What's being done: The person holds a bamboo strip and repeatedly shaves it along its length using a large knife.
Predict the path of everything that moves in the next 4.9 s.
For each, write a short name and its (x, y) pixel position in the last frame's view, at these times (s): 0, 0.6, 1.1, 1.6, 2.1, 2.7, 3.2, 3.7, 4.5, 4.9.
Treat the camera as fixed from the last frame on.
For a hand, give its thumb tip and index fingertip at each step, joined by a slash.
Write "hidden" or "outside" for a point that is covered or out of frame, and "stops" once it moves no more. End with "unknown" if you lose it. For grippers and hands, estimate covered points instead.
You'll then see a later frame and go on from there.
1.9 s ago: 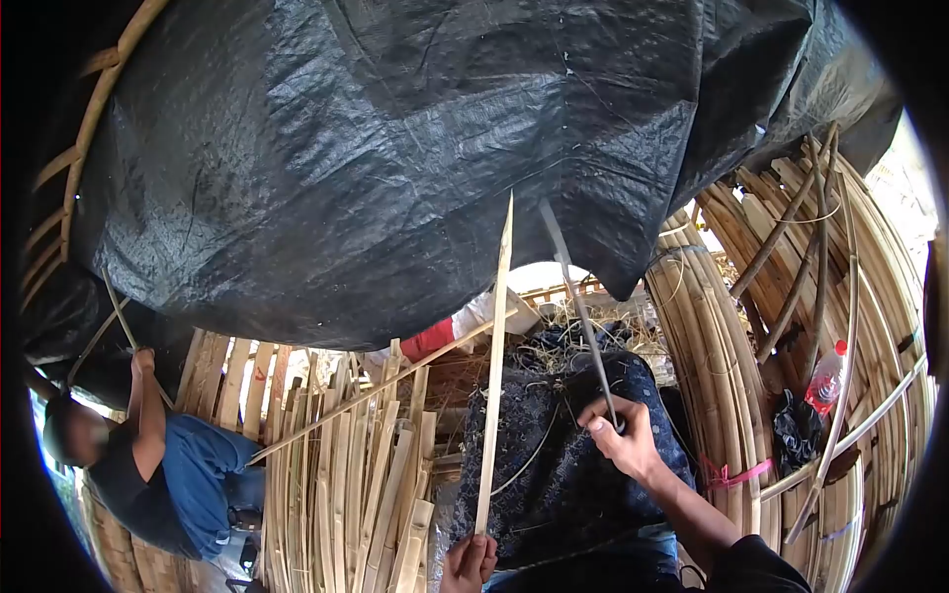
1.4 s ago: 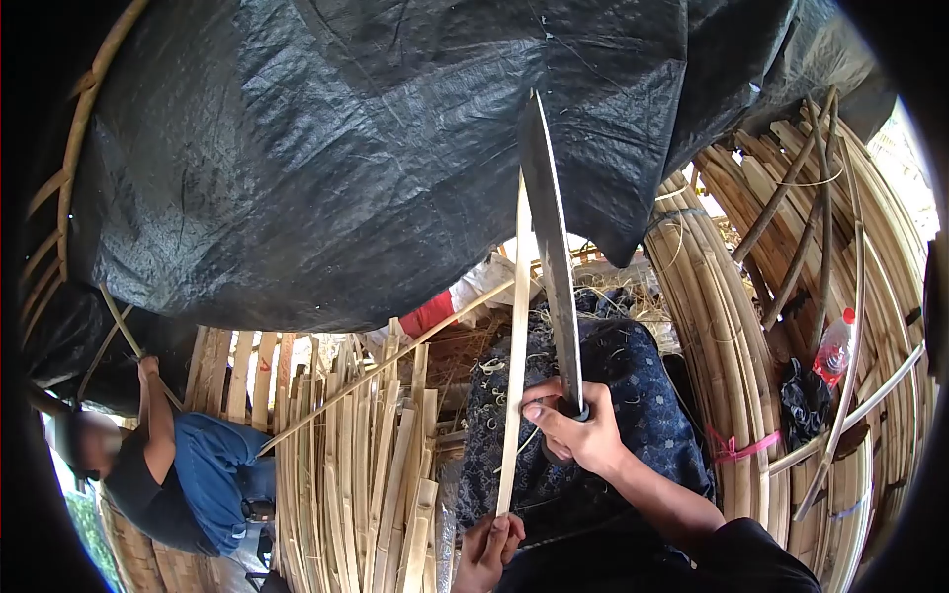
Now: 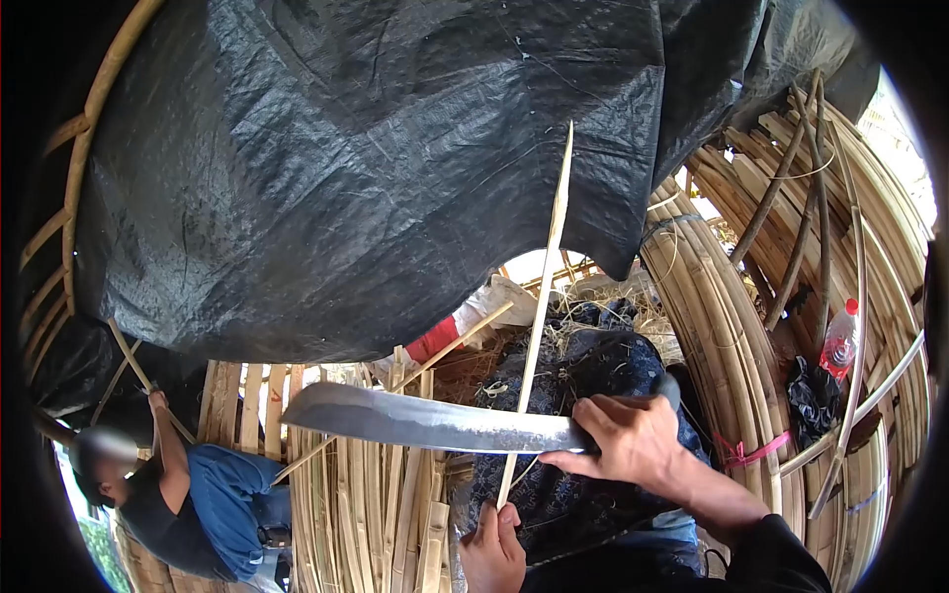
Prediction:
large machete knife: (482, 431) (496, 421) (596, 259) (479, 430) (483, 510) (557, 339) (484, 518) (515, 379) (549, 309) (485, 508)
pointed bamboo strip: (535, 341) (522, 366) (521, 410) (529, 371) (521, 364) (501, 408) (526, 381) (524, 397) (540, 386) (525, 368)
left hand: (504, 511)/(509, 520) (503, 523)/(514, 537) (493, 541)/(506, 556) (514, 510)/(536, 536) (513, 521)/(522, 542) (496, 533)/(512, 560) (524, 523)/(532, 542) (520, 522)/(527, 550) (511, 542)/(528, 558) (514, 522)/(527, 536)
right hand: (542, 458)/(593, 428) (552, 446)/(599, 419) (633, 329)/(654, 336) (546, 481)/(564, 457) (537, 518)/(570, 481) (602, 398)/(636, 389) (537, 526)/(569, 492) (571, 460)/(579, 443) (553, 413)/(549, 421) (530, 521)/(567, 490)

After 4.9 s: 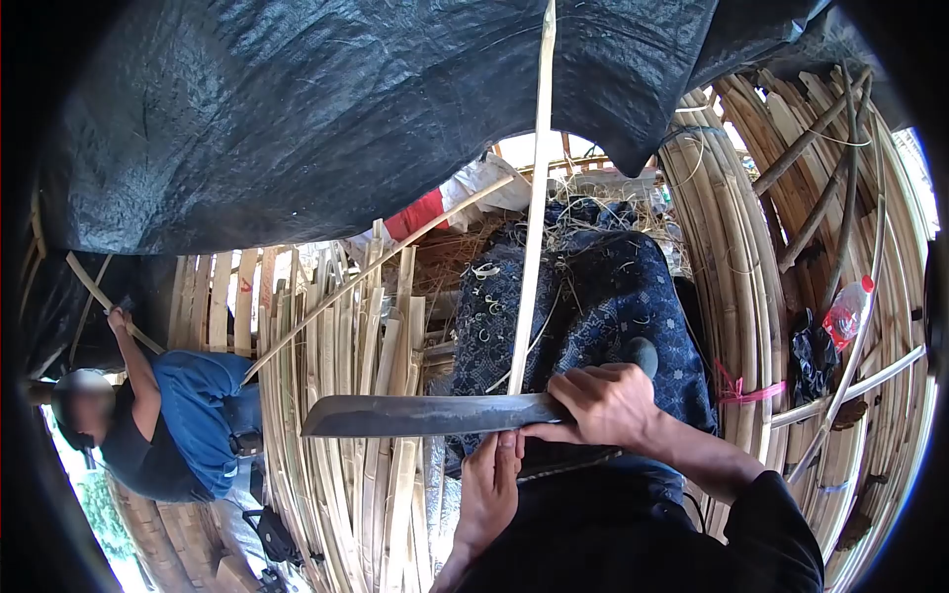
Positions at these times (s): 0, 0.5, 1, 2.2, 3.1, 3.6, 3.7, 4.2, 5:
large machete knife: (474, 414) (479, 395) (501, 378) (546, 258) (669, 210) (634, 154) (633, 165) (632, 184) (584, 245)
pointed bamboo strip: (534, 245) (539, 246) (538, 253) (538, 258) (590, 164) (575, 209) (571, 264) (536, 254) (539, 339)
left hand: (507, 434)/(519, 451) (513, 443)/(528, 465) (512, 453)/(523, 476) (499, 462)/(511, 481) (537, 410)/(549, 410) (516, 405)/(554, 405) (497, 410)/(538, 399) (495, 456)/(507, 451) (486, 475)/(491, 458)
right hand: (527, 435)/(571, 399) (541, 412)/(588, 378) (554, 402)/(604, 371) (605, 311)/(644, 310) (623, 377)/(605, 340) (546, 363)/(550, 357) (550, 349)/(555, 342) (580, 291)/(567, 280) (536, 359)/(540, 353)

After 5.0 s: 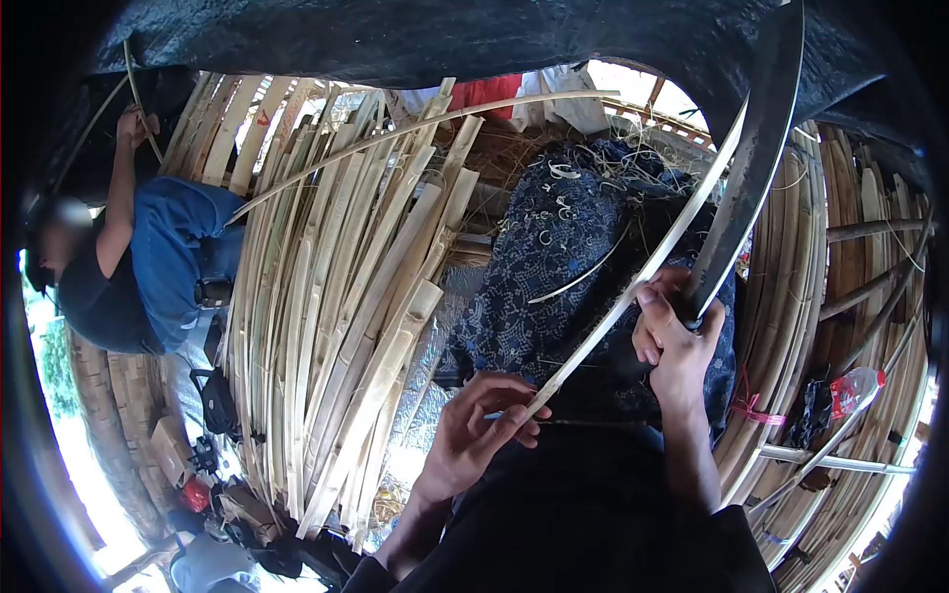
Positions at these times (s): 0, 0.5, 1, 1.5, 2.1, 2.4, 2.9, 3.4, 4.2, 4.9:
large machete knife: (746, 193) (730, 191) (723, 194) (718, 198) (707, 195) (702, 201) (706, 202) (672, 216) (685, 209) (675, 215)
pointed bamboo strip: (652, 267) (639, 279) (635, 284) (630, 286) (629, 274) (632, 271) (630, 270) (618, 258) (635, 263) (630, 257)
left hand: (526, 408)/(532, 387) (523, 393)/(524, 384) (407, 350)/(401, 331) (491, 406)/(487, 398) (503, 409)/(492, 369) (510, 399)/(500, 359) (515, 403)/(504, 371) (559, 414)/(553, 380) (505, 396)/(498, 366) (514, 391)/(512, 372)
right hand: (643, 288)/(645, 283) (638, 293)/(640, 284) (635, 295)/(636, 283) (632, 294)/(633, 282) (621, 286)/(626, 282) (621, 291)/(623, 281) (616, 291)/(617, 283) (590, 312)/(589, 309) (603, 300)/(604, 295) (598, 304)/(596, 302)

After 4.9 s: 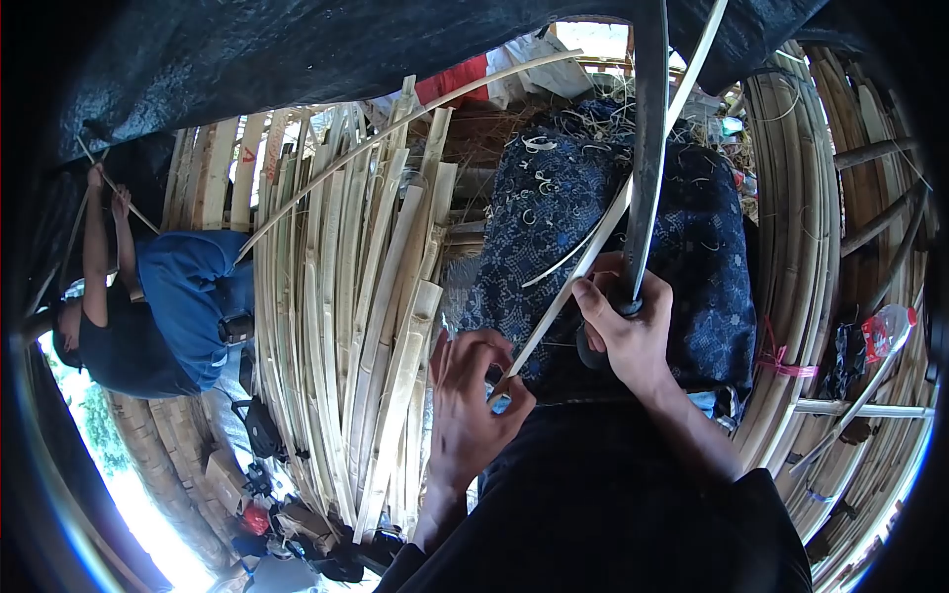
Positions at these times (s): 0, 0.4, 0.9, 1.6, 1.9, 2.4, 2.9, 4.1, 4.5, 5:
large machete knife: (648, 170) (641, 169) (660, 163) (500, 365) (513, 394) (524, 318) (530, 371) (593, 307) (662, 159) (773, 65)
pointed bamboo strip: (608, 225) (599, 217) (614, 226) (628, 225) (627, 218) (632, 206) (633, 187) (636, 154) (629, 151) (626, 145)
left hand: (512, 382)/(506, 364) (535, 379)/(530, 362) (524, 408)/(537, 394) (543, 413)/(542, 404) (544, 405)/(541, 404) (542, 407)/(546, 401) (541, 402)/(539, 406) (525, 394)/(523, 402) (522, 404)/(518, 391) (496, 425)/(499, 421)
right hand: (578, 283)/(579, 280) (570, 293)/(573, 288) (603, 270)/(596, 265) (563, 405)/(611, 373) (565, 413)/(616, 379) (583, 380)/(634, 353) (586, 384)/(634, 349) (649, 314)/(693, 288) (699, 223)/(728, 226) (788, 142)/(791, 163)

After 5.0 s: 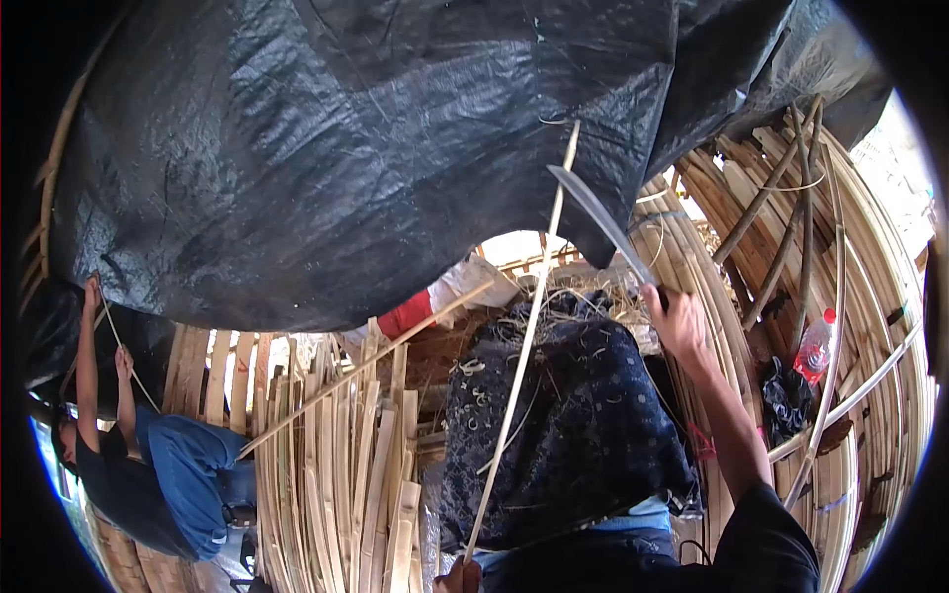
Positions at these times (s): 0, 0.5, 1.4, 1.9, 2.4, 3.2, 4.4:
large machete knife: (617, 237) (634, 243) (603, 257) (483, 444) (558, 314) (615, 256) (565, 326)
pointed bamboo strip: (523, 356) (570, 337) (580, 315) (568, 306) (534, 347) (492, 389) (511, 375)
left hand: (473, 564)/(477, 565) (482, 549)/(484, 553) (538, 458)/(560, 462) (508, 464)/(505, 452) (470, 500)/(473, 503) (437, 538)/(443, 540) (485, 523)/(491, 536)
right hand: (641, 294)/(655, 303) (585, 343)/(571, 335) (552, 394)/(551, 398) (539, 467)/(578, 438) (586, 374)/(626, 371) (638, 318)/(658, 331) (591, 369)/(617, 371)

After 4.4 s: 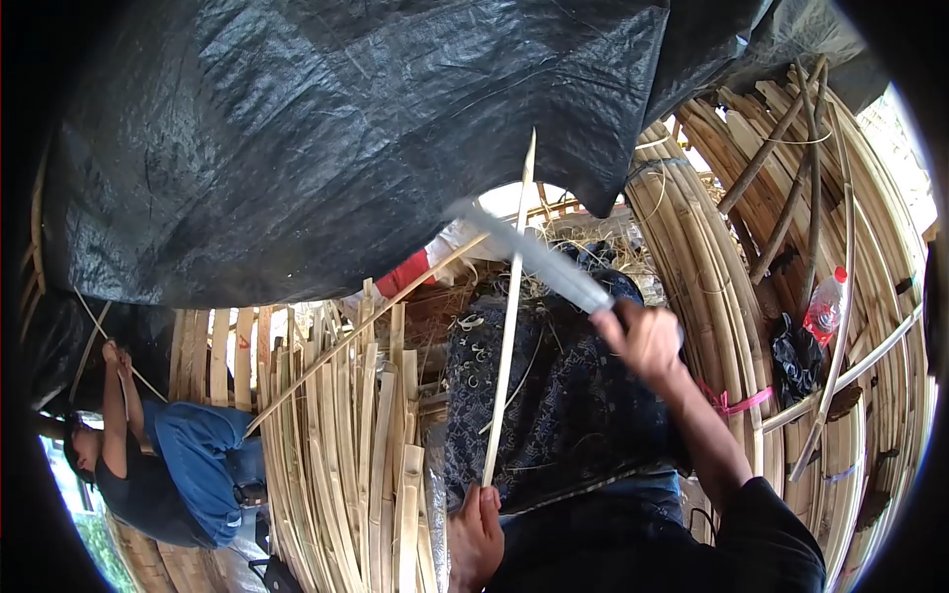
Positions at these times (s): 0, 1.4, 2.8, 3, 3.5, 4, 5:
large machete knife: (564, 276) (451, 348) (485, 380) (447, 491) (463, 474) (468, 422) (489, 394)
pointed bamboo strip: (509, 329) (525, 311) (468, 326) (466, 330) (491, 331) (491, 321) (502, 326)
left hand: (487, 488)/(494, 502) (500, 487)/(511, 490) (486, 492)/(505, 500) (488, 504)/(500, 504) (488, 503)/(499, 501) (497, 500)/(507, 507) (495, 510)/(501, 514)
right hand: (593, 321)/(621, 323) (528, 414)/(540, 396) (561, 425)/(589, 412) (503, 503)/(533, 470) (515, 479)/(545, 440) (535, 448)/(570, 419) (549, 405)/(581, 375)

